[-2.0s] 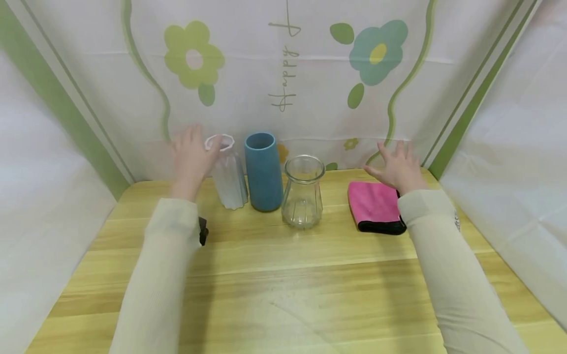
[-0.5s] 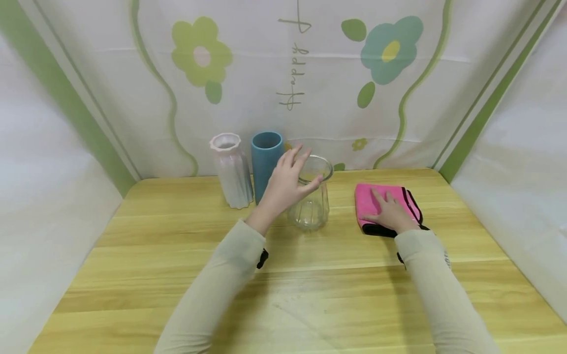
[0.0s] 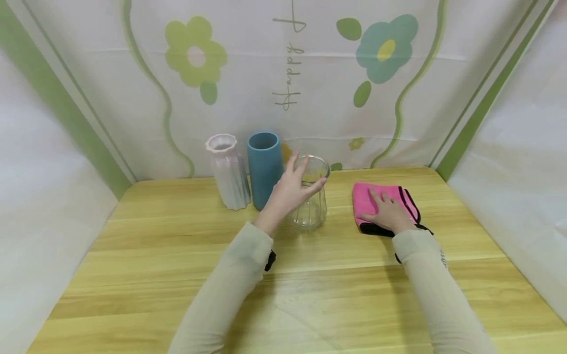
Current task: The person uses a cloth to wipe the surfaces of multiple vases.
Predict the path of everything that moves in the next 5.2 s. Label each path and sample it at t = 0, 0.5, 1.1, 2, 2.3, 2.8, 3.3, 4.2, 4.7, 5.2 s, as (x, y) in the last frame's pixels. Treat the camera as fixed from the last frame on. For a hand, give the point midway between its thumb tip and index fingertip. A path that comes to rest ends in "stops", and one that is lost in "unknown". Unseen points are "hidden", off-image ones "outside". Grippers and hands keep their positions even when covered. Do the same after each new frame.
pink cloth with black trim: (384, 208) (383, 207) (384, 206) (366, 188) (345, 188) (334, 196) (327, 198) (328, 206) (331, 211) (335, 214)
right hand: (366, 203) (366, 199) (368, 196) (369, 173) (350, 174) (334, 184) (331, 183) (326, 193) (328, 198) (329, 203)

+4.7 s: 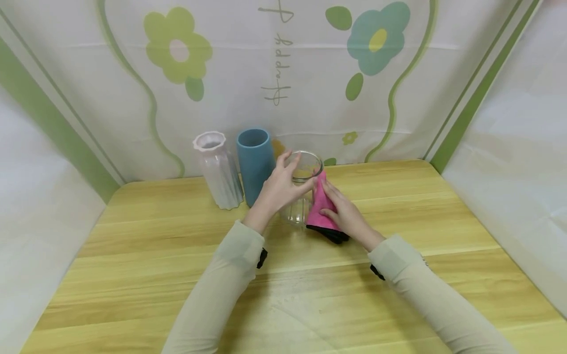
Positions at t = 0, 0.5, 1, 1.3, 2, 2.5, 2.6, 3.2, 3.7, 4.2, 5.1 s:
right hand: (321, 195) (323, 200) (324, 195) (324, 187) (320, 184) (323, 198) (323, 198) (323, 183) (321, 187) (323, 196) (320, 185)

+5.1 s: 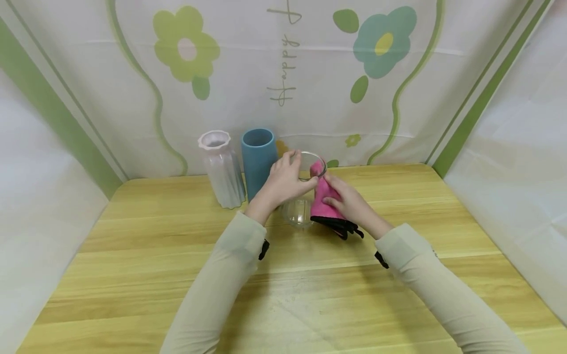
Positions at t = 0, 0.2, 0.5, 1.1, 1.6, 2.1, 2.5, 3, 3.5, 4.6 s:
pink cloth with black trim: (328, 201) (330, 208) (331, 212) (329, 196) (326, 207) (330, 210) (328, 198) (328, 206) (330, 210) (330, 212)
right hand: (323, 186) (324, 192) (325, 198) (325, 181) (322, 191) (324, 192) (324, 182) (322, 191) (323, 193) (325, 196)

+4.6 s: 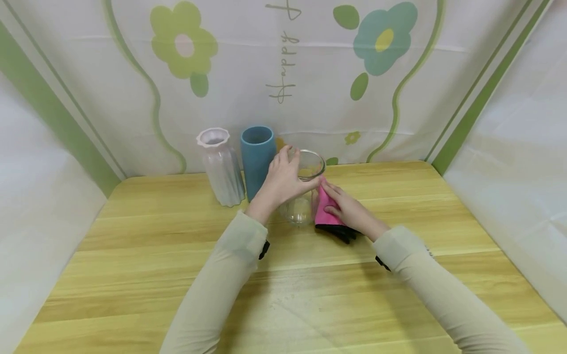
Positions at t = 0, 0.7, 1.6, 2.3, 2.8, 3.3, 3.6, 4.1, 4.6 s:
pink cloth with black trim: (330, 210) (330, 194) (334, 205) (328, 191) (331, 208) (331, 196) (329, 196) (329, 208) (331, 191)
right hand: (324, 194) (326, 178) (326, 191) (326, 179) (324, 195) (327, 184) (326, 183) (325, 194) (330, 172)

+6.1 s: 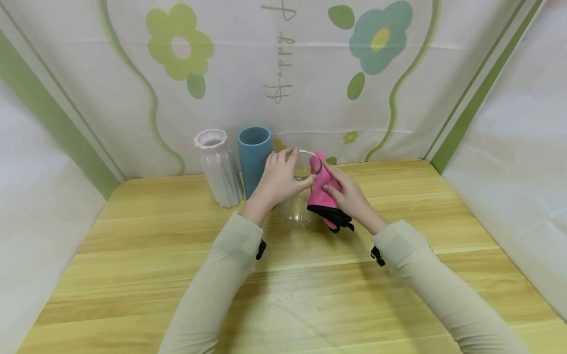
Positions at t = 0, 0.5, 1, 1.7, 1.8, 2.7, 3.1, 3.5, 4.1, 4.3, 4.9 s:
pink cloth with black trim: (325, 192) (322, 198) (327, 209) (324, 194) (324, 197) (327, 199) (323, 197) (327, 210) (326, 196) (325, 195) (327, 210)
right hand: (324, 175) (320, 179) (323, 194) (323, 179) (322, 181) (324, 182) (321, 182) (322, 194) (324, 180) (323, 177) (324, 193)

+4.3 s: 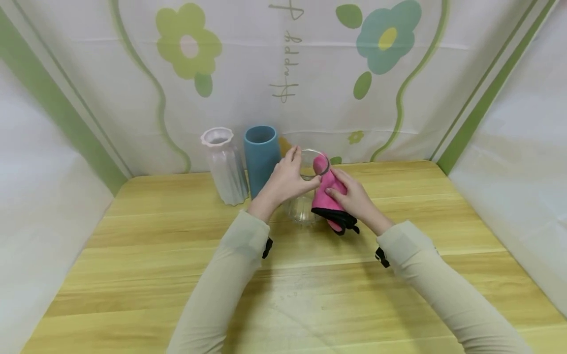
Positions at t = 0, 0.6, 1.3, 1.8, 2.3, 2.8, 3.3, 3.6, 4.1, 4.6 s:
pink cloth with black trim: (330, 195) (332, 209) (331, 193) (332, 205) (333, 203) (331, 196) (333, 208) (334, 207) (332, 195) (334, 208)
right hand: (329, 177) (329, 193) (330, 175) (330, 189) (330, 185) (330, 180) (330, 192) (330, 188) (331, 178) (331, 192)

